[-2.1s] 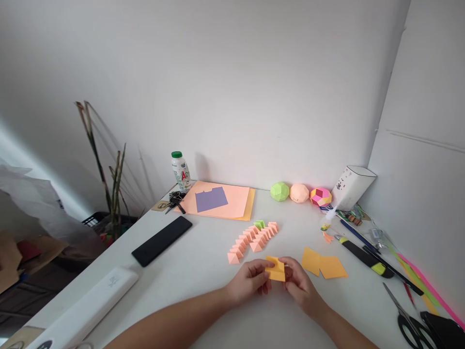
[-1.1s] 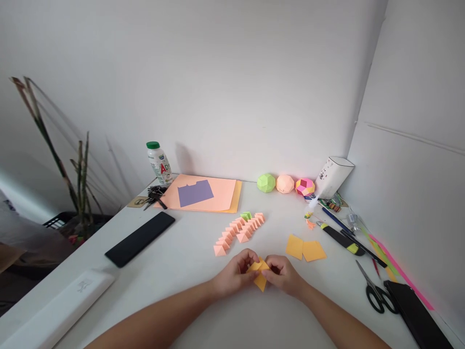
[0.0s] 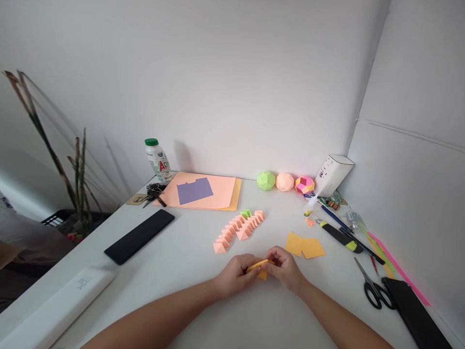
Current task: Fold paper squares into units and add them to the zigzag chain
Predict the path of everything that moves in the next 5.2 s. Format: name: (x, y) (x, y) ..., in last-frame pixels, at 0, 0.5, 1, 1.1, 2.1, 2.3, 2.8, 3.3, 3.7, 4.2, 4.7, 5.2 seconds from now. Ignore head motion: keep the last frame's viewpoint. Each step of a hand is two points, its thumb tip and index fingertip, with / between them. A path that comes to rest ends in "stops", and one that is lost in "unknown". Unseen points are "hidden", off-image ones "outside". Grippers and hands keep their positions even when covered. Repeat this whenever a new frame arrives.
left hand: (262, 267)/(265, 274) (262, 265)/(267, 270) (262, 265)/(265, 279) (263, 266)/(265, 279) (261, 262)/(263, 261) (261, 264)/(264, 262) (262, 265)/(260, 257) (263, 263)/(262, 261) (262, 261)/(260, 262) (263, 260)/(257, 266) (260, 259)/(253, 264) (257, 258)/(253, 261)
right hand: (263, 264)/(267, 262) (263, 263)/(264, 265) (264, 264)/(264, 264) (264, 264)/(265, 264) (270, 253)/(265, 258) (264, 261)/(262, 259) (263, 261)/(261, 263) (263, 262)/(258, 260) (263, 263)/(258, 264) stops

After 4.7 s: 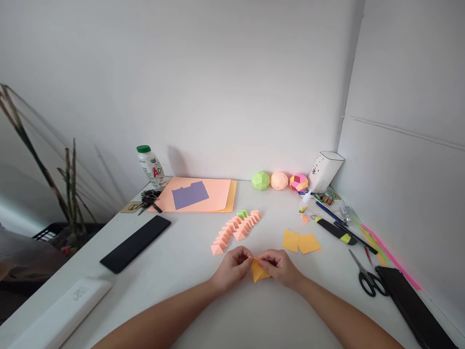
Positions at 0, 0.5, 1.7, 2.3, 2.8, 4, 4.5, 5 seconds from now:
orange paper square: (259, 270) (259, 269) (259, 270) (259, 273) (257, 271) (258, 260) (255, 267) (255, 263)
left hand: (256, 257)/(250, 262) (254, 257)/(251, 260) (251, 257)/(248, 262) (257, 261)/(253, 265) (254, 264)/(251, 266) (253, 251)/(248, 247) (253, 255)/(245, 255) (255, 264)/(260, 253)
right hand: (259, 262)/(256, 265) (260, 262)/(256, 264) (260, 261)/(256, 260) (260, 264)/(256, 266) (263, 264)/(263, 268) (264, 253)/(264, 255) (261, 261)/(259, 248) (261, 265)/(259, 260)

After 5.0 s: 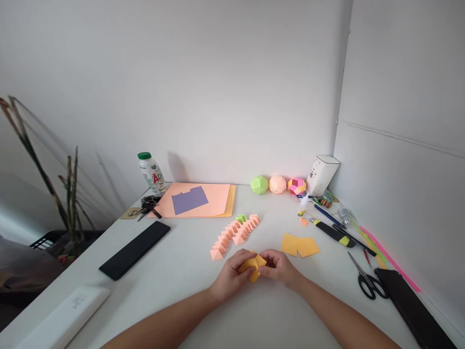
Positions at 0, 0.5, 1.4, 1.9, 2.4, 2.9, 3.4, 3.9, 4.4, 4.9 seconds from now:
left hand: (253, 267)/(258, 256) (253, 266)/(257, 255) (254, 264)/(258, 268) (254, 265)/(258, 268) (254, 265)/(255, 271) (254, 264)/(255, 272) (252, 262)/(253, 270) stops
right hand: (259, 268)/(258, 263) (259, 266)/(264, 268) (259, 262)/(261, 260) (260, 261)/(261, 260) (260, 262)/(262, 261) (260, 260)/(262, 264) (264, 255)/(263, 257) (260, 261)/(259, 263) stops

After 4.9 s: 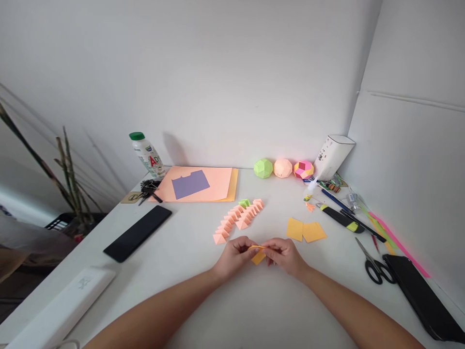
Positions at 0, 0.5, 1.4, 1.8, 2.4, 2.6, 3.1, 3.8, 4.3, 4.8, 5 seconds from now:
left hand: (259, 248)/(258, 252) (258, 248)/(259, 253) (258, 251)/(259, 257) (253, 243)/(250, 251) (257, 250)/(254, 255) (254, 242)/(251, 250) (255, 241)/(250, 248) (255, 242)/(257, 239) (258, 247)/(260, 242) stops
right hand: (263, 250)/(260, 250) (263, 250)/(260, 252) (260, 253)/(261, 252) (262, 249)/(261, 251) (268, 252)/(269, 254) (272, 242)/(275, 247) (267, 244)/(269, 249) (267, 244)/(265, 241) (266, 246)/(264, 245) stops

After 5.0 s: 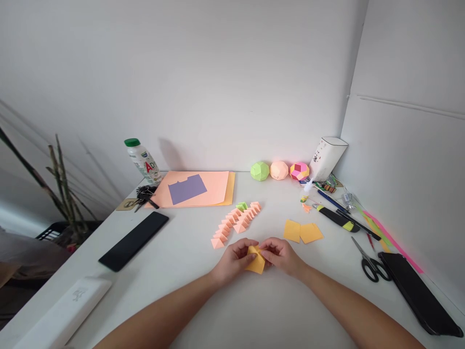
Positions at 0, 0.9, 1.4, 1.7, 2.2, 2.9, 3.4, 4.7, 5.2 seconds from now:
left hand: (257, 253)/(259, 245) (258, 254)/(260, 249) (258, 255)/(259, 249) (258, 255)/(259, 250) (259, 258)/(261, 250) (257, 258)/(261, 250) (258, 253)/(259, 251) (258, 252)/(259, 258) (256, 250)/(257, 255)
right hand: (262, 252)/(260, 250) (261, 253)/(257, 252) (260, 254)/(257, 253) (260, 254)/(256, 253) (260, 255)/(257, 253) (260, 255)/(257, 255) (259, 258)/(256, 259) stops

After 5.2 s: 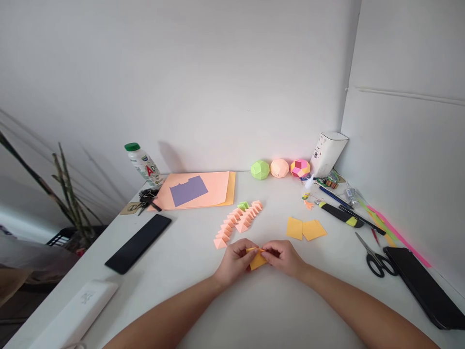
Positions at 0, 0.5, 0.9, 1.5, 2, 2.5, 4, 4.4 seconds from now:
orange paper square: (257, 259) (258, 260) (258, 260) (259, 261) (259, 267) (261, 268) (264, 260) (260, 247)
left hand: (258, 249)/(259, 254) (258, 250)/(261, 255) (258, 250)/(261, 253) (260, 250)/(259, 258) (262, 254)/(260, 263) (263, 257)/(247, 270) (262, 253)/(257, 260) (255, 245)/(252, 252)
right hand: (263, 253)/(262, 259) (263, 253)/(262, 256) (263, 253)/(262, 255) (264, 255)/(266, 259) (263, 258)/(265, 265) (264, 260)/(268, 267) (264, 256)/(266, 254) (266, 248)/(266, 253)

